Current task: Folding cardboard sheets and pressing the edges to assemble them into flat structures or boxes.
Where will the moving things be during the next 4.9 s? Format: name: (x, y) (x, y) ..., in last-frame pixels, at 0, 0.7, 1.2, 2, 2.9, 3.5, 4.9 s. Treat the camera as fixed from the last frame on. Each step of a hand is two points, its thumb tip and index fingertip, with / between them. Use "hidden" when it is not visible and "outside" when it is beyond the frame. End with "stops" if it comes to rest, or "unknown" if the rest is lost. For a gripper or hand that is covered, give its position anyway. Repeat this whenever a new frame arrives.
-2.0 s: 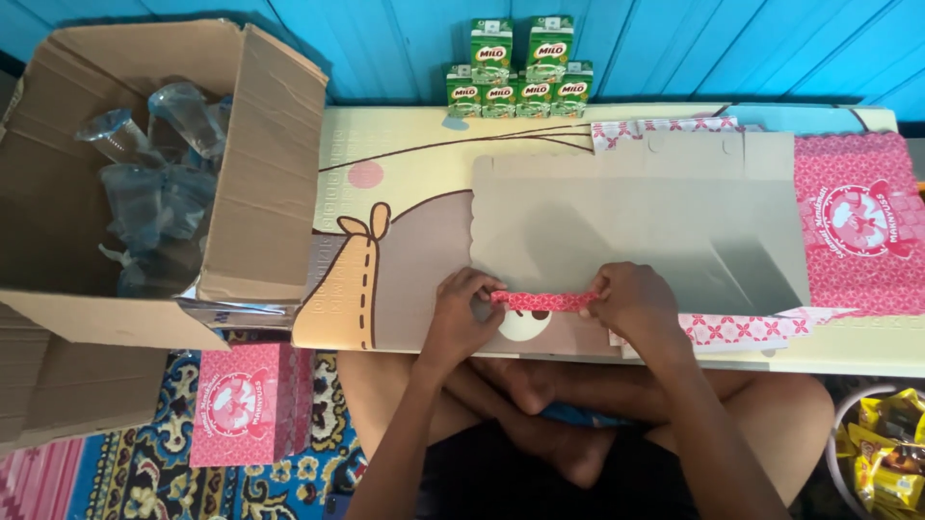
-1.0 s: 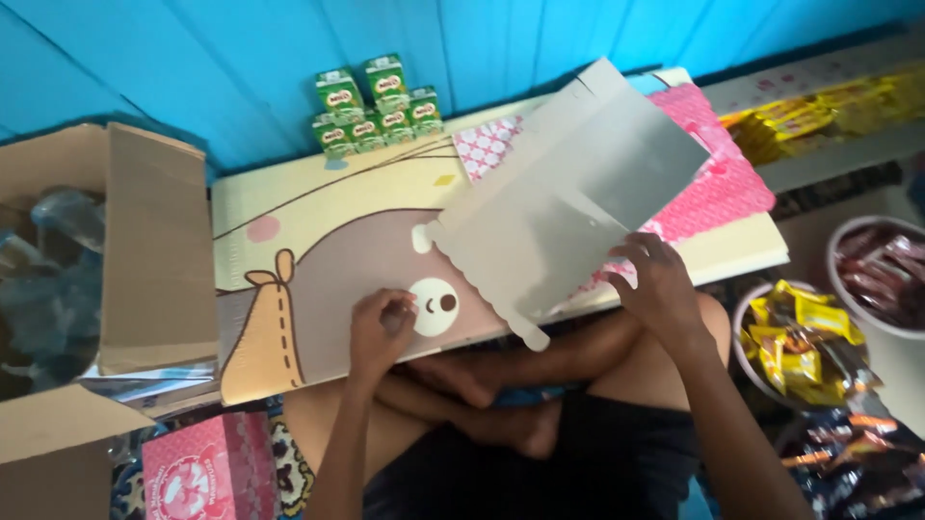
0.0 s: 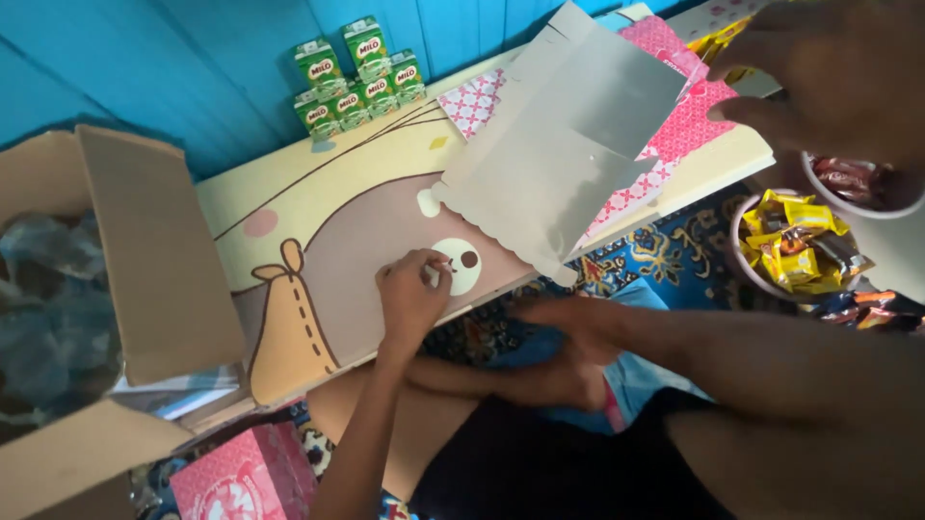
flat cardboard box blank with pink patterned outside: (561, 144) (576, 125) (586, 123) (588, 133) (603, 133) (601, 130) (607, 122)
left hand: (445, 271)/(447, 265) (532, 215)/(539, 206) (603, 207)/(620, 180) (613, 194)/(621, 171) (604, 188)/(622, 161) (602, 186)/(612, 166) (580, 202)/(586, 179)
right hand: (737, 116)/(735, 74) (684, 165)/(683, 131) (659, 234)/(644, 179) (631, 261)/(618, 204) (624, 261)/(610, 204) (614, 253)/(605, 195) (605, 262)/(589, 209)

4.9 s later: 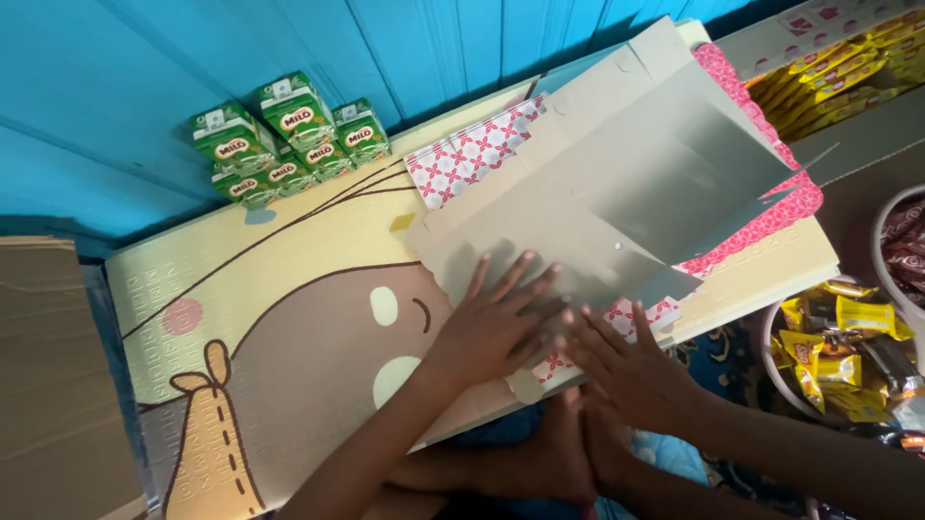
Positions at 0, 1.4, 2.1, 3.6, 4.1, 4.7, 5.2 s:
left hand: (547, 341)/(558, 307) (535, 353)/(557, 297) (545, 344)/(576, 293) (550, 334)/(575, 298) (560, 325)/(593, 299) (565, 321)/(579, 306) (571, 345)/(574, 311)
right hand: (576, 399)/(562, 335) (558, 423)/(532, 354) (584, 399)/(576, 332) (598, 397)/(602, 328) (598, 396)/(598, 325) (593, 398)/(590, 310) (621, 333)/(597, 302)

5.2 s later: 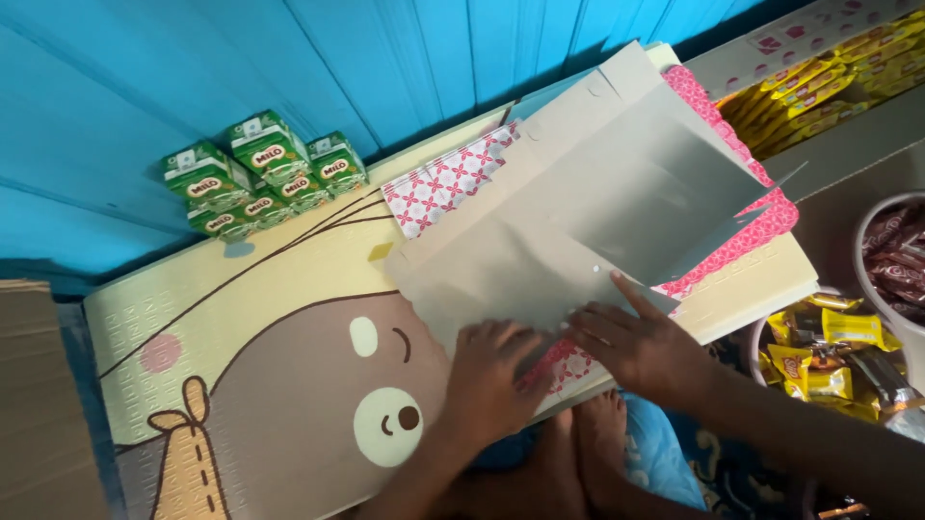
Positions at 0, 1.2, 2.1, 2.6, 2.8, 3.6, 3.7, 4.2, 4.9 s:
flat cardboard box blank with pink patterned outside: (581, 231) (574, 221) (563, 219) stops
left hand: (548, 369)/(549, 335) (522, 354)/(513, 343) (496, 368)/(500, 346) (495, 368)/(500, 349) (493, 374)/(495, 356) stops
right hand: (599, 354)/(573, 323) (567, 332)/(578, 317) (529, 347)/(545, 331) (543, 340)/(560, 324) (562, 339)/(569, 325) (577, 330)/(577, 314) (579, 328)/(578, 314) (569, 343)/(571, 322) (544, 357)/(552, 330)

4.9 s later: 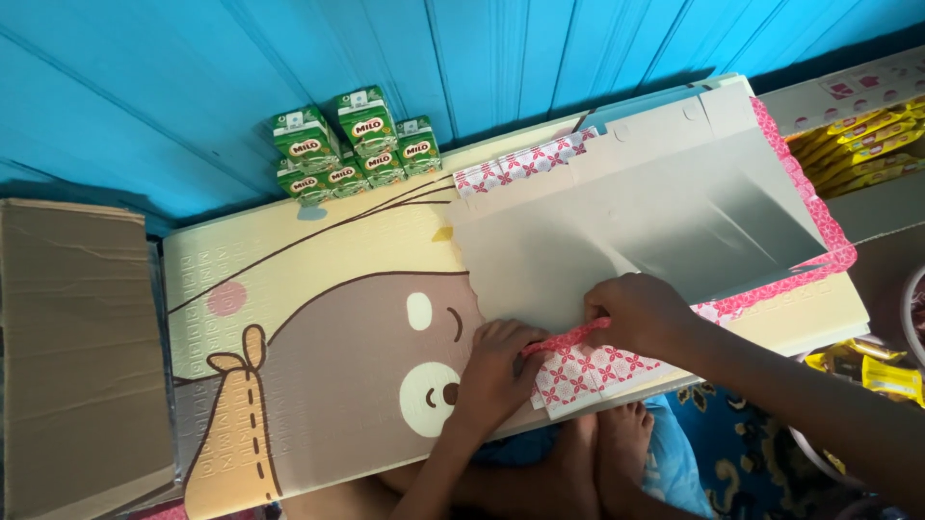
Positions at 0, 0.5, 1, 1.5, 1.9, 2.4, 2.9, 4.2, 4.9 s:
flat cardboard box blank with pink patterned outside: (629, 224) (626, 226) (626, 223) (637, 277) (632, 256) (589, 283) (589, 289) (539, 341) (544, 336)
left hand: (544, 359)/(547, 342) (543, 358)/(545, 341) (538, 362)/(543, 347) (502, 355)/(500, 330) (555, 427)/(497, 377) (643, 455)/(522, 363) (551, 476)/(468, 351) (453, 262)/(459, 217) (566, 230)/(566, 230)
right hand: (591, 354)/(601, 330) (581, 352)/(585, 331) (581, 350)/(588, 337) (560, 355)/(553, 349) (563, 301)/(556, 284) (599, 181)/(619, 161) (718, 126)/(863, 25) (611, 247)/(614, 200) (544, 313)/(555, 252)

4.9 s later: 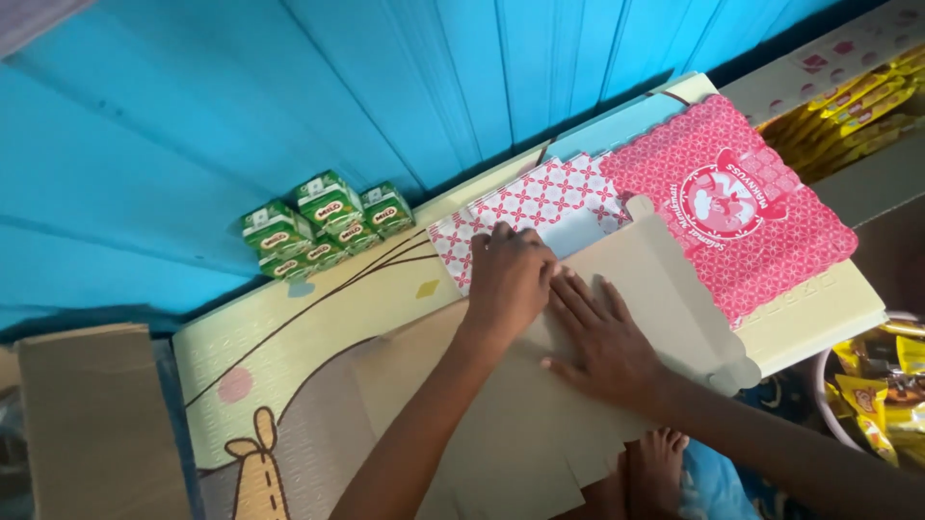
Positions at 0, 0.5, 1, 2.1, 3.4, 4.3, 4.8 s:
flat cardboard box blank with pink patterned outside: (542, 387) (535, 381) (544, 378) (549, 379) (547, 374) (554, 365) (547, 364)
left hand: (549, 274)/(549, 274) (547, 272)/(554, 268) (556, 277)/(570, 267) (584, 262)/(607, 245) (610, 255)/(629, 231) (604, 272)/(615, 239) (580, 328)/(562, 282)
right hand: (540, 361)/(543, 295) (531, 358)/(539, 289) (556, 344)/(559, 280) (578, 322)/(585, 264) (607, 294)/(614, 239) (635, 244)/(619, 231) (630, 267)/(615, 232)

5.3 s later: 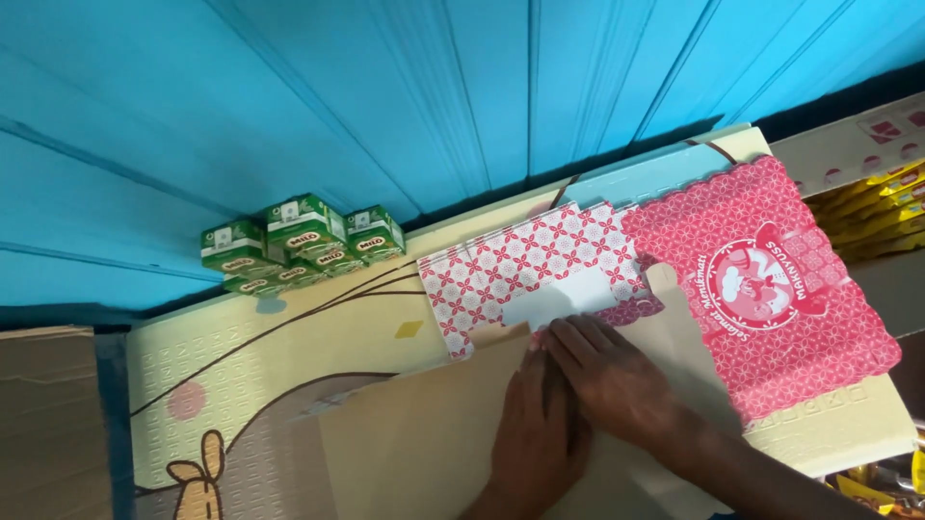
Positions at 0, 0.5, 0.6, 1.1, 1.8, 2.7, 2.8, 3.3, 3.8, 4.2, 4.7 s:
flat cardboard box blank with pink patterned outside: (532, 448) (530, 450) (529, 451) (531, 450) (527, 453) (529, 449) (529, 450) (529, 448) (532, 452) (560, 469) hidden
left hand: (583, 415)/(562, 358) (583, 412)/(562, 357) (582, 413)/(564, 358) (582, 417)/(567, 358) (583, 416)/(569, 358) (583, 415)/(568, 356) (583, 414)/(567, 356) (582, 416)/(567, 357) (583, 418)/(572, 361) (595, 471)/(590, 420) outside/(532, 501)
right hand: (569, 376)/(541, 334) (568, 367)/(551, 334) (573, 367)/(553, 333) (579, 365)/(563, 334) (608, 358)/(590, 325) (628, 344)/(613, 309) (633, 342)/(618, 309) (649, 331)/(635, 308) (652, 338)/(625, 301) (689, 347)/(691, 334) unknown

